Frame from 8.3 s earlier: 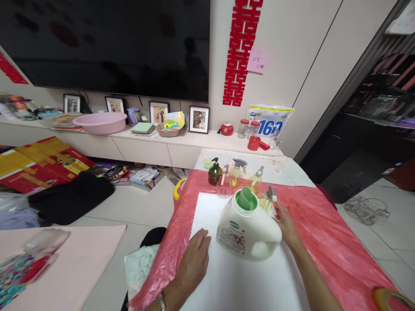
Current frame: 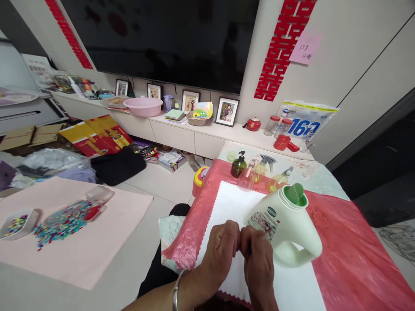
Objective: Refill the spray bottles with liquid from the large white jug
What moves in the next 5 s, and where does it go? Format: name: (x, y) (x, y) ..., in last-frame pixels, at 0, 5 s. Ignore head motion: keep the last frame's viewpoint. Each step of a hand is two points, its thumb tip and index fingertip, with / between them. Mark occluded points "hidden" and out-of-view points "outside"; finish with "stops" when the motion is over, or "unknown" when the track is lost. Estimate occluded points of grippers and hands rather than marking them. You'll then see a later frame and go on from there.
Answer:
clear pink spray bottle: (246, 180) (225, 260)
grey and pink trigger spray head: (252, 164) (243, 236)
left hand: (230, 225)/(231, 257) (244, 290)/(249, 240)
right hand: (258, 233)/(248, 259) (231, 247)/(231, 237)

